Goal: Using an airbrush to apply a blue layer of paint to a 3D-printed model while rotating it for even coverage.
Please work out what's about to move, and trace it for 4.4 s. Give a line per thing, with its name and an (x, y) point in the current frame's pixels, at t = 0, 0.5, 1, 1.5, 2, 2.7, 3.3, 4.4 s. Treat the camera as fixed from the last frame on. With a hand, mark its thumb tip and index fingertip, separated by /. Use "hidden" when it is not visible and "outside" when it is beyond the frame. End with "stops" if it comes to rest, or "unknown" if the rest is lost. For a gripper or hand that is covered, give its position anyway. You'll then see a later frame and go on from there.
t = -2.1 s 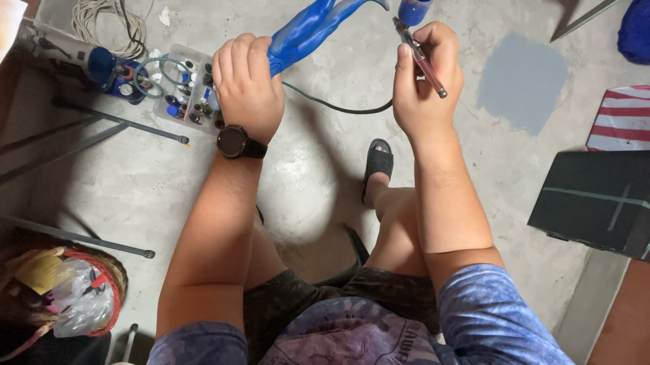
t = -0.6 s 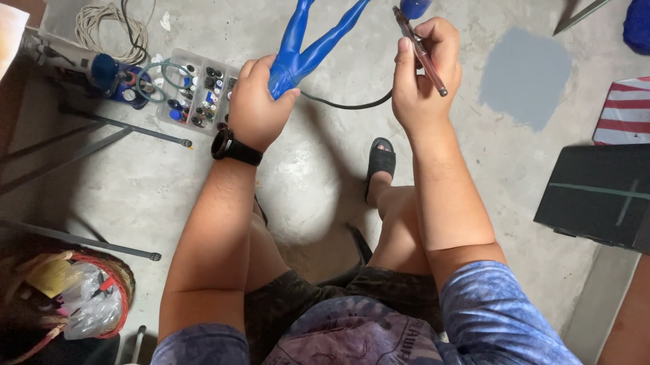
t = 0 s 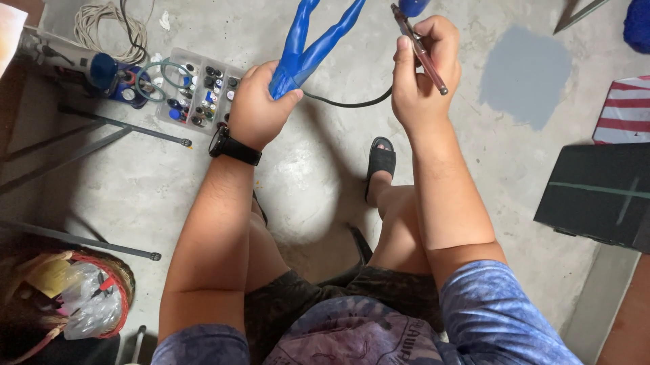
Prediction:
red-handled airbrush with blue paint cup: (415, 44) (414, 44) (416, 43) (420, 42) (424, 40) (433, 40) (430, 45) (413, 52)
right hand: (407, 42)/(418, 34) (405, 41)/(415, 33) (406, 39)/(416, 32) (410, 37)/(422, 29) (414, 35)/(426, 26) (422, 38)/(437, 16) (420, 41)/(432, 30) (398, 50)/(408, 41)

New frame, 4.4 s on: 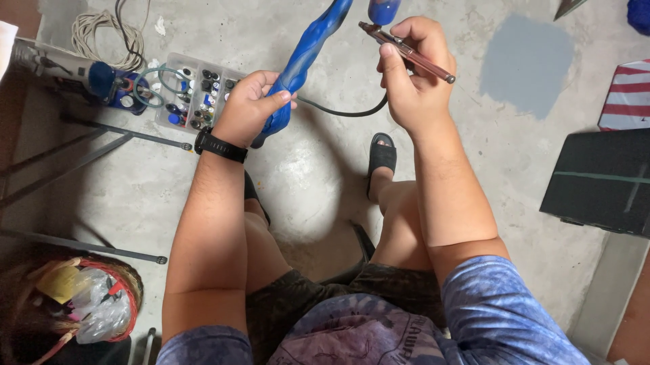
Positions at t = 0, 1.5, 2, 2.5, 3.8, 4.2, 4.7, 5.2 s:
red-handled airbrush with blue paint cup: (402, 48) (423, 35) (394, 47) (389, 49) (370, 59) (370, 56) (372, 60) (363, 65)
left hand: (288, 94)/(290, 82) (287, 94)/(294, 93) (285, 90)/(292, 89) (284, 86)/(291, 87) stops
right hand: (387, 46)/(396, 36) (410, 30)/(421, 19) (380, 45)/(389, 37) (376, 48)/(385, 38) (358, 60)/(366, 49) (360, 54)/(366, 45) (359, 60)/(366, 40) (351, 65)/(361, 58)

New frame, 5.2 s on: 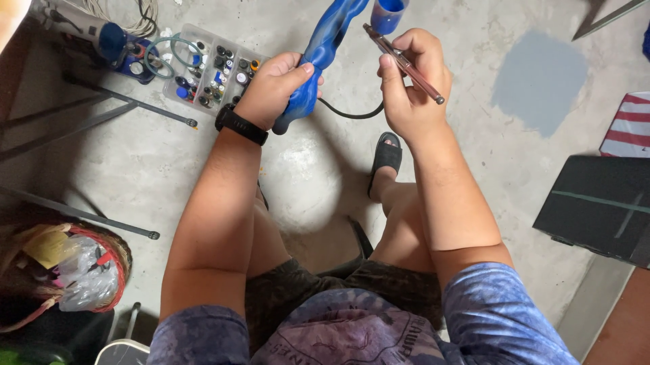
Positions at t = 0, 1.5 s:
red-handled airbrush with blue paint cup: (399, 59) (380, 72)
right hand: (387, 57)/(398, 51) (368, 73)/(378, 63)

